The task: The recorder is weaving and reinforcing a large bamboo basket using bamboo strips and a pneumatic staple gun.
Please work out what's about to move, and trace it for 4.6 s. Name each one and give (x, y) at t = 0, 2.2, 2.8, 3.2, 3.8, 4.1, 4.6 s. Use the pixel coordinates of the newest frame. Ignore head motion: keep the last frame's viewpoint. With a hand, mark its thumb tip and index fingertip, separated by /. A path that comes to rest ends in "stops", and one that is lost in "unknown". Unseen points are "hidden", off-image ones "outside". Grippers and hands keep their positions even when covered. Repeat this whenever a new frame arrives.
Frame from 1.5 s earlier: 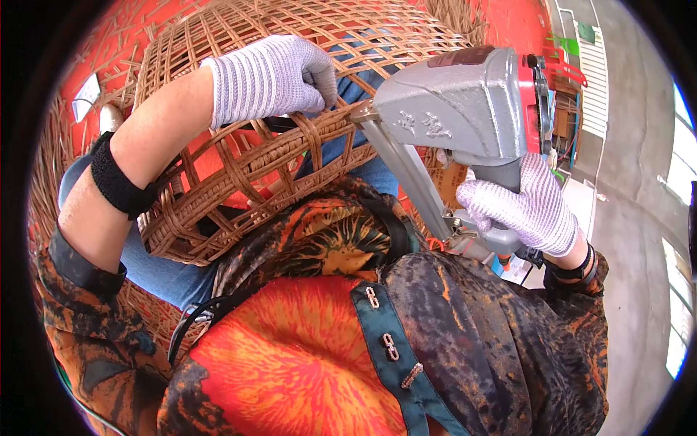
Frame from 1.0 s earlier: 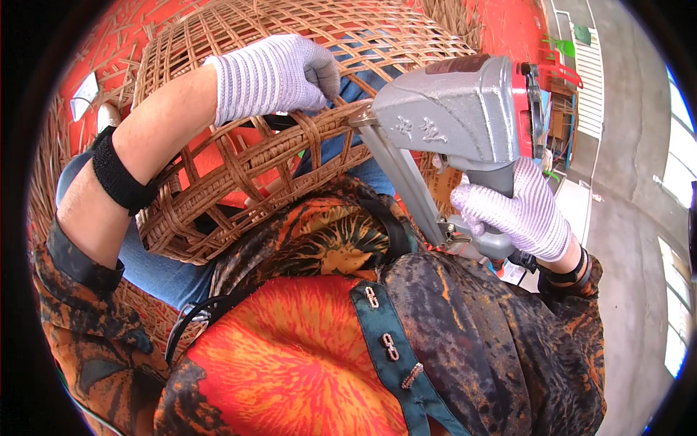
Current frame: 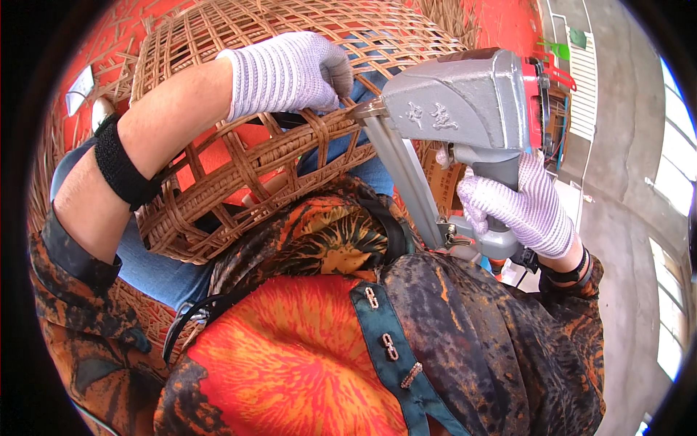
large woven bamboo basket: (289, 114) (291, 116) (287, 119) (278, 130) (270, 139) (272, 139) (279, 141)
gray pneumatic staple gun: (463, 129) (473, 129) (480, 108) (470, 105) (468, 108) (470, 108) (475, 115)
left hand: (330, 103)/(337, 92) (337, 104)/(344, 98) (341, 110)/(347, 100) (342, 122)/(356, 107) (348, 133)/(360, 117) (349, 131)/(363, 120) (361, 142)/(370, 129)
right hand: (463, 188)/(446, 160) (469, 190)/(458, 160) (483, 164)/(467, 144) (492, 172)/(465, 149) (494, 156)/(462, 154) (503, 158)/(484, 145) (511, 167)/(494, 148)

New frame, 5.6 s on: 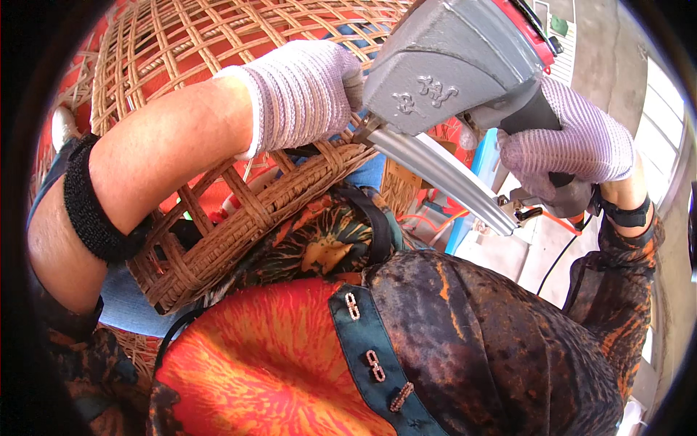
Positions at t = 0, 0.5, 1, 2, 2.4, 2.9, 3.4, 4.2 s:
large woven bamboo basket: (245, 125) (242, 128) (248, 125) (312, 93) (311, 84) (290, 64) (363, 28) (310, 28)
gray pneumatic staple gun: (476, 98) (473, 108) (507, 80) (609, 140) (612, 132) (625, 118) (589, 126) (530, 129)
left hand: (342, 113)/(346, 102) (342, 116)/(347, 103) (334, 123)/(339, 103) (272, 115)/(294, 104) (255, 90)/(268, 69) (239, 97)/(242, 85) (246, 211)/(287, 105) (260, 206)/(294, 178)
right hand: (502, 164)/(494, 134) (504, 167)/(501, 154) (529, 141)/(525, 157) (590, 114)/(556, 92) (580, 112)/(551, 93) (577, 101)/(559, 107) (564, 101)/(558, 105) (525, 126)/(535, 134)

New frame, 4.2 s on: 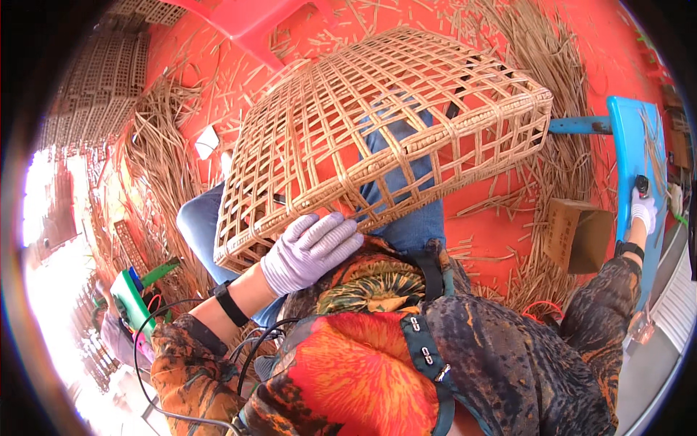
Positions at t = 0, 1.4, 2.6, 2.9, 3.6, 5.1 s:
large woven bamboo basket: (365, 136) (335, 159) (339, 169) (359, 148) (340, 33) (302, 27)
gray pneumatic staple gun: (641, 194) (639, 219) stops
left hand: (335, 250)/(357, 237) (304, 172)/(314, 162) (310, 220)/(313, 185) (289, 182)/(293, 151) outside outside
right hand: (640, 192)/(652, 199) (469, 108)/(463, 106) (479, 122)/(473, 116) (453, 204)/(448, 193) (243, 51)/(251, 37) (479, 305)/(478, 301)

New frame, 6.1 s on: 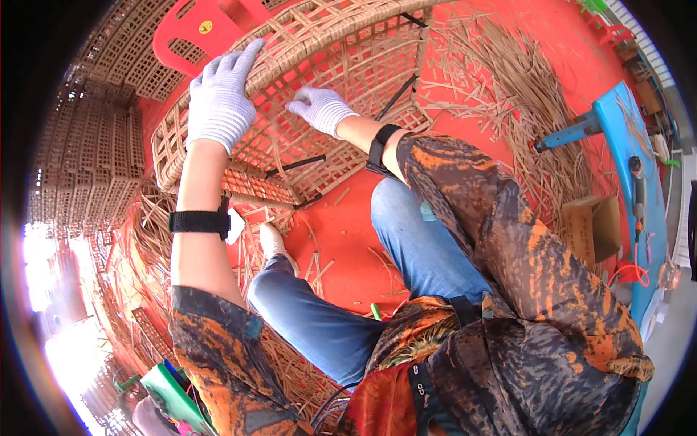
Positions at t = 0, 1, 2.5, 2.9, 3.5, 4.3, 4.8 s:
large woven bamboo basket: (316, 104) (283, 84) (271, 96) stops
long thin bamboo strip: (281, 136) (307, 113) (498, 178) outside (248, 255) (329, 201) (302, 134)
left hand: (234, 92)/(259, 39) (196, 56)/(199, 37) (360, 262)/(364, 249) (370, 281)/(375, 260) (396, 319)/(393, 289) (274, 244)/(273, 245) (284, 115)/(273, 107)
right hand: (290, 106)/(298, 102) (323, 140)/(331, 140) (583, 262)/(586, 258) unknown

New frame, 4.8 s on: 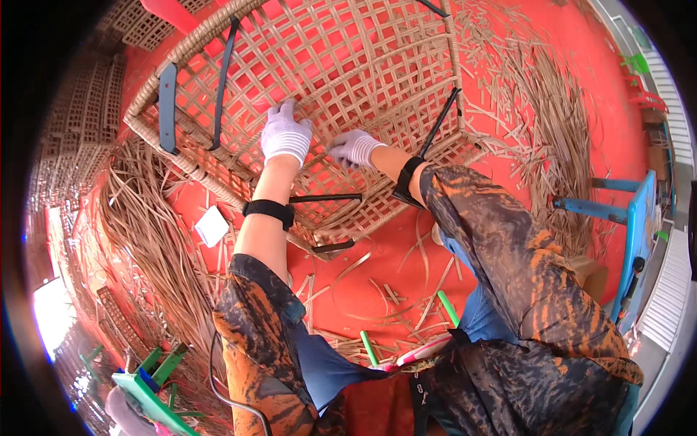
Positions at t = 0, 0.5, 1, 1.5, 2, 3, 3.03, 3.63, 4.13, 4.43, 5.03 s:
long thin bamboo strip: (321, 147) (316, 75) (310, 77) (312, 139) (340, 79) (344, 107) (345, 110) (353, 134) (344, 160) (321, 133) (306, 146)
left hand: (304, 119)/(291, 102) (297, 121)/(292, 102) (305, 119)/(297, 105) (247, 91)/(265, 90) (314, 129)/(316, 122) (314, 132)/(313, 120) (314, 130)/(313, 119) (320, 132)/(318, 130) (422, 211)/(418, 207) (347, 183)/(337, 170) (332, 179)/(327, 173)
right hand: (326, 152)/(328, 155) (291, 92)/(293, 85) (304, 86)/(307, 84) (333, 171)/(336, 169) (308, 84)/(309, 78) (321, 105)/(323, 103) (320, 105)/(322, 103) (311, 125)/(321, 119) (361, 182)/(368, 183) (348, 156)/(340, 150) (347, 167)/(339, 161)

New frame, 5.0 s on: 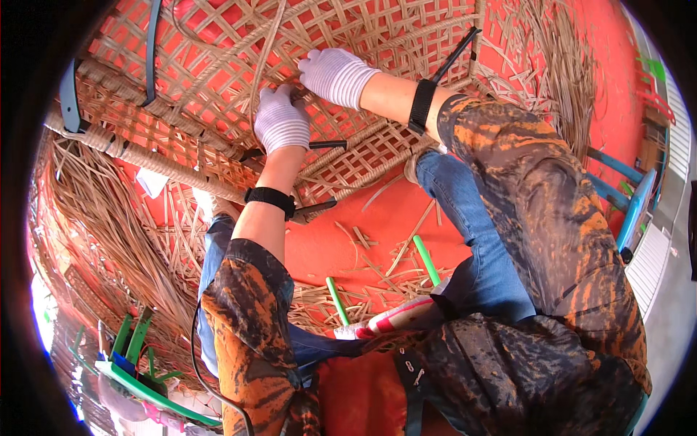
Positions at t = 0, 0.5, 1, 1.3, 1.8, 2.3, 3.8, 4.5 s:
long thin bamboo strip: (265, 60) (287, 62) (297, 73) (398, 171) (463, 296) (441, 322) (524, 323) (385, 311)
left hand: (298, 101)/(292, 93) (317, 111)/(309, 104) (331, 134)/(334, 136) (457, 249)/(459, 241) (432, 339)/(430, 306) (466, 362)/(471, 352) (395, 227)/(408, 232) (325, 315)/(312, 292)
right hand: (319, 86)/(309, 78) (324, 103)/(311, 86) (337, 96)/(321, 79) (382, 147)/(375, 126) (489, 251)/(477, 249) (470, 274)/(457, 257) (558, 380)/(534, 364) (320, 289)/(322, 290)

